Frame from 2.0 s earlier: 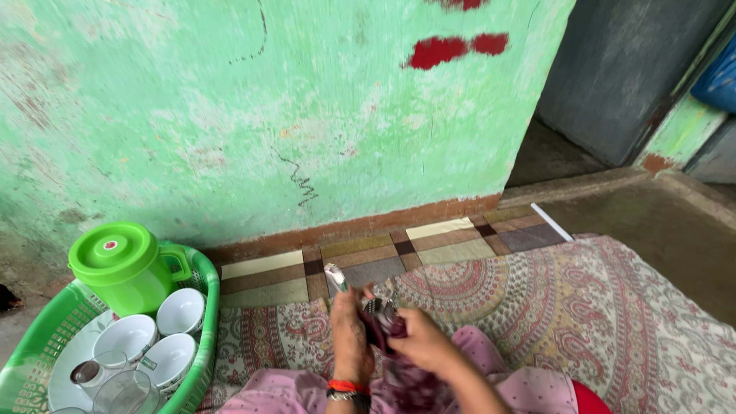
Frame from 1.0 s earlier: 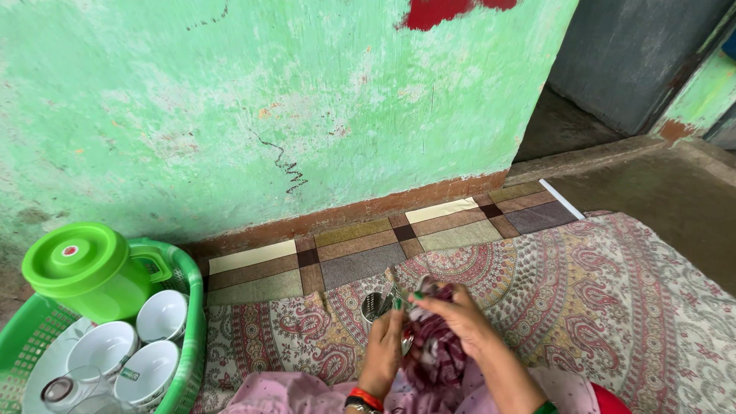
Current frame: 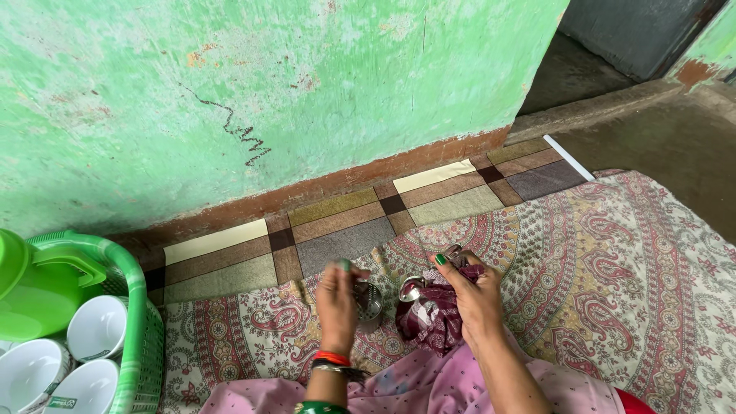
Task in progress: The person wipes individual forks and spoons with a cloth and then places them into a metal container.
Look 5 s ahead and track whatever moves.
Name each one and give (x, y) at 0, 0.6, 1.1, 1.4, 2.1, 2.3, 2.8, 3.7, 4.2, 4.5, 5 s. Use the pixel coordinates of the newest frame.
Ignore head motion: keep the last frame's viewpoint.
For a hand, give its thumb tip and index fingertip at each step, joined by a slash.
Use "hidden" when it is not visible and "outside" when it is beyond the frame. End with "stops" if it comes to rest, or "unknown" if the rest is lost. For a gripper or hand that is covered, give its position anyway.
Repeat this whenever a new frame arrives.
maroon checked cloth: (435, 313) (397, 320) (418, 309) (386, 313) (402, 327) (426, 330) (427, 323) (427, 328) (429, 329) (429, 322) (429, 339)
steel spoons: (423, 278) (373, 287) (352, 290) (345, 280) (360, 289) (356, 287) (362, 299) hidden hidden hidden hidden
bunch of steel forks: hidden hidden hidden hidden hidden hidden hidden hidden (373, 313) (363, 308) (322, 333)
left hand: (346, 265)/(361, 274) (385, 296)/(380, 286) (328, 262)/(315, 282) (334, 258)/(324, 277) (337, 268)/(328, 273) (322, 258)/(303, 284) (357, 282)/(351, 294) (386, 314)/(380, 305) (390, 326)/(380, 303) (385, 324)/(365, 286) (293, 282)/(316, 280)
right hand: (439, 261)/(438, 262) (389, 300)/(387, 288) (429, 262)/(428, 262) (374, 304)/(372, 277) (397, 306)/(394, 286) (417, 308)/(418, 291) (413, 291)/(418, 278) (409, 289)/(409, 278) (410, 291)/(410, 278) (417, 285)/(419, 283) (438, 294)/(439, 294)

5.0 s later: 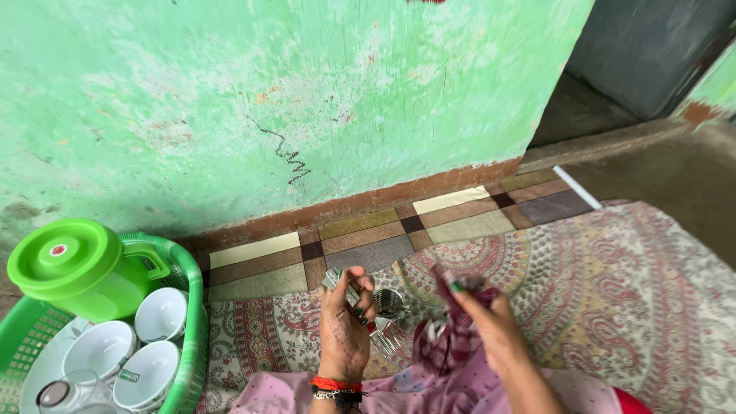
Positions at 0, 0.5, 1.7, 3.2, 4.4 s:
maroon checked cloth: (449, 334) (430, 395) (430, 383) outside outside
bunch of steel forks: (363, 315) (391, 326) (372, 342) (381, 363) (398, 370)
left hand: (341, 273)/(359, 272) (369, 302)/(383, 288) (360, 323)/(374, 313) (359, 338)/(381, 307) (372, 342)/(399, 326)
right hand: (456, 294)/(457, 295) (412, 350)/(405, 335) (399, 358)/(411, 358) (410, 377)/(417, 375) (434, 377)/(441, 350)

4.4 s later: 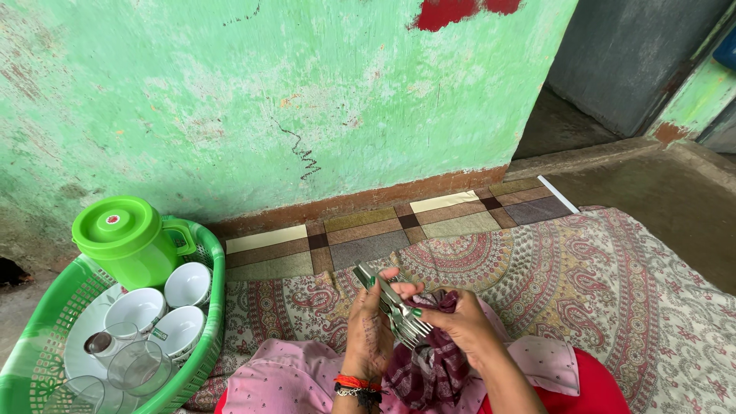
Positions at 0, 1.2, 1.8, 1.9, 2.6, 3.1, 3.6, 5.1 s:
maroon checked cloth: (428, 362) (423, 370) (430, 358) (431, 356) (408, 336) (418, 363) (427, 347) (459, 311)
bunch of steel forks: (393, 306) (379, 307) (369, 311) (370, 311) (365, 304) (379, 301) (385, 272) (409, 289)
left hand: (375, 278)/(395, 270) (357, 277)/(373, 293) (340, 277)/(360, 288) (339, 278)/(357, 291) (341, 274)/(359, 283) (359, 273)/(377, 289) (392, 289)/(404, 288) (406, 311)/(416, 313)
right hand: (421, 315)/(428, 298) (411, 330)/(432, 312) (425, 309)/(426, 312) (429, 304)/(428, 309) (396, 341)/(393, 332) (397, 334)/(397, 323) (424, 303)/(427, 307) (470, 272)/(470, 280)

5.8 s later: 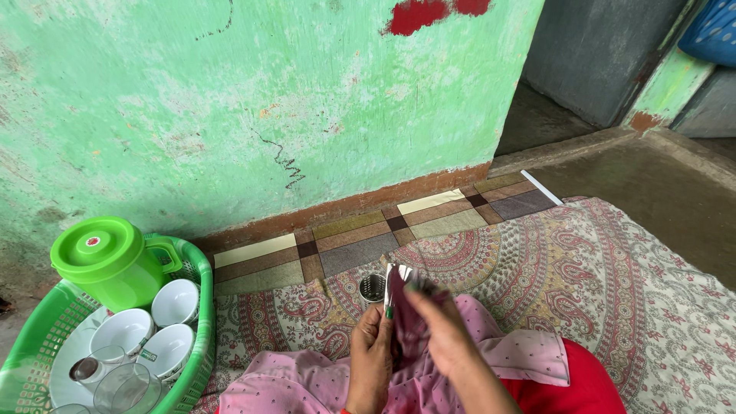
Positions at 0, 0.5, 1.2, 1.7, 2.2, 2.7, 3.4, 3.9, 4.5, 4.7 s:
maroon checked cloth: (412, 316) (421, 311) (423, 301) (448, 304) (432, 324) (439, 321) (439, 324) (426, 324) (418, 320) (435, 312)
bunch of steel forks: (393, 292) (403, 307) (404, 305) (396, 308) (409, 316) (408, 324) (388, 308) (410, 311) (414, 291) (418, 304)
left hand: (390, 312)/(398, 318) (402, 318)/(408, 334) (403, 319)/(410, 327) (393, 320)/(401, 329) (404, 325)/(417, 338) (386, 315)/(417, 330) (382, 312)/(386, 307) (396, 311)/(411, 323) (403, 316)/(408, 318) (411, 320)/(415, 330)
right hand: (412, 289)/(409, 289) (421, 280)/(424, 289) (411, 291)/(416, 294) (449, 273)/(454, 279) (415, 303)/(418, 300) (424, 295)/(430, 296) (432, 288)/(436, 295) (417, 295)/(419, 295) (405, 300)/(407, 303) (427, 285)/(431, 292)

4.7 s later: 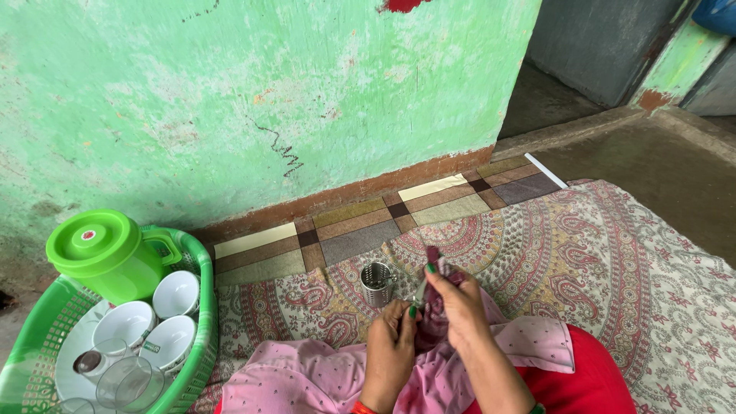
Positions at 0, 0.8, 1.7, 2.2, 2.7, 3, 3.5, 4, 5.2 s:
maroon checked cloth: (437, 301) (447, 311) (415, 323) (429, 287) (427, 307) (434, 307) (402, 290) (443, 309) (429, 355)
bunch of steel forks: (420, 294) (423, 288) (360, 291) (385, 287) (409, 288) (416, 300) (404, 311) (410, 297) (379, 316)
left hand: (412, 310)/(416, 320) (395, 312)/(403, 323) (369, 289)/(382, 284) (388, 302)/(399, 320) (407, 309)/(413, 326) (414, 317)/(412, 339) (407, 318)/(402, 333) (406, 317)/(410, 338) (326, 298)/(332, 303)
right hand: (428, 274)/(432, 281) (444, 271)/(445, 272) (414, 295)/(411, 298) (453, 258)/(430, 262) (410, 290)/(411, 292) (425, 280)/(427, 287) (413, 282)/(409, 270) (455, 254)/(455, 268) (404, 327)/(406, 328)

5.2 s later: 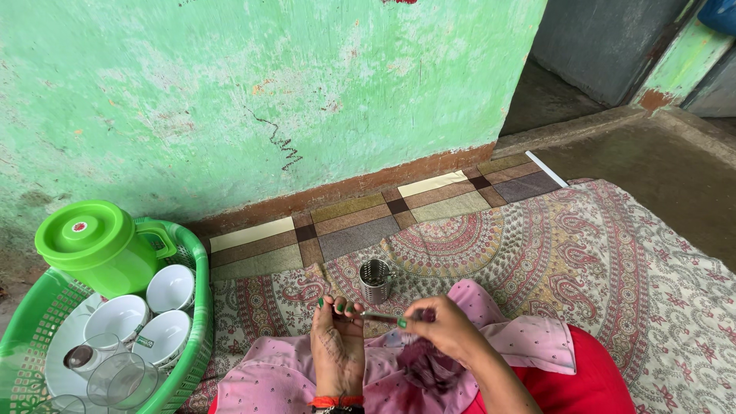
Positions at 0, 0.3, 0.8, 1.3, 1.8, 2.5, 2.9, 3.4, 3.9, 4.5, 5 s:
maroon checked cloth: (428, 356) (419, 346) (416, 329) (447, 250) (441, 248) (431, 244) (425, 242) (424, 238) (405, 259) (421, 256) (426, 253)
bunch of steel forks: (377, 316) (380, 308) (382, 290) (406, 217) (404, 218) (396, 218) (392, 230) (384, 253) stops
left hand: (323, 298)/(329, 302) (312, 291)/(324, 305) (312, 266)/(334, 281) (389, 272)/(379, 259) (384, 265)/(383, 260) (384, 270)/(388, 261) (363, 255)/(363, 254) (367, 257)/(365, 257) (378, 267)/(373, 258) (377, 275)/(372, 265) (353, 263)/(352, 255)
right hand: (403, 328)/(404, 329) (409, 307)/(406, 307) (404, 295)/(408, 295) (440, 224)/(439, 222) (431, 226)/(431, 226) (424, 228)/(426, 224) (414, 237)/(413, 235) (400, 270)/(395, 266) (387, 255)/(395, 249) (419, 227)/(417, 233) (434, 218)/(429, 224)

